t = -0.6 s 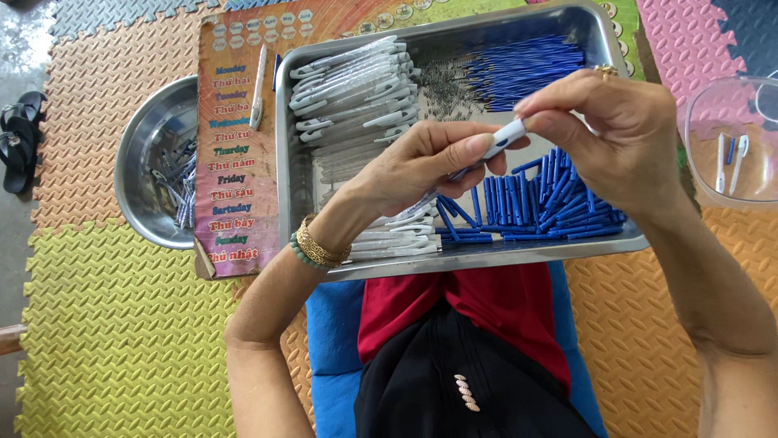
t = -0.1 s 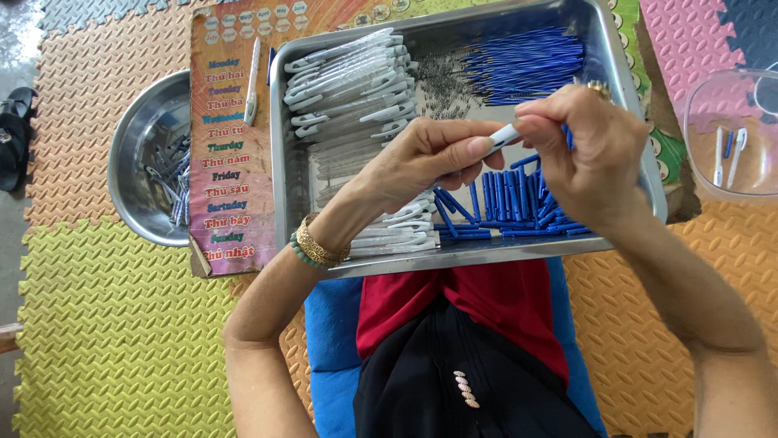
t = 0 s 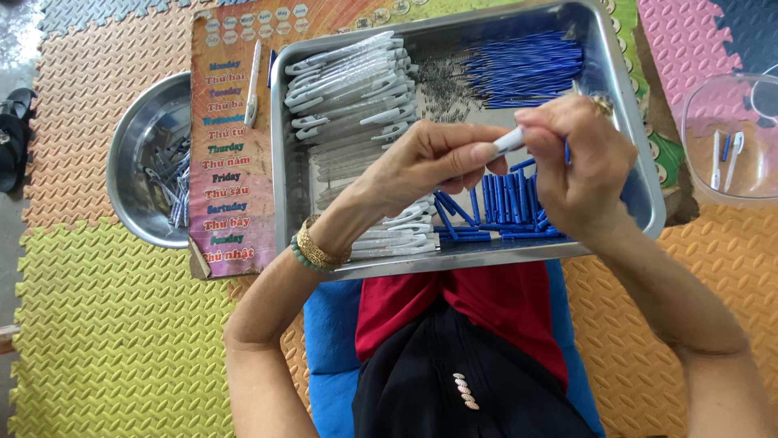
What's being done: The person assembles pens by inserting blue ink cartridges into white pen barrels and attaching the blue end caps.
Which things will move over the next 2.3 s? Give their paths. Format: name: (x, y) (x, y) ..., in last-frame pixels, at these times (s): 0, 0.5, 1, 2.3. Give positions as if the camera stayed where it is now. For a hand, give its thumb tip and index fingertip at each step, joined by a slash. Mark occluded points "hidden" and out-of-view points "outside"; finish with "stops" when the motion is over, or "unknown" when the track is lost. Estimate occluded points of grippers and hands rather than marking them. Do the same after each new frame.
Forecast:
white pen with blue end: (486, 152) (481, 152) (475, 141) (488, 137)
left hand: (490, 153)/(521, 147) (485, 142)/(518, 150) (487, 121)/(523, 82) (487, 128)/(517, 107)
right hand: (537, 126)/(529, 120) (520, 123)/(528, 118) (540, 112)/(544, 86) (529, 88)/(537, 94)

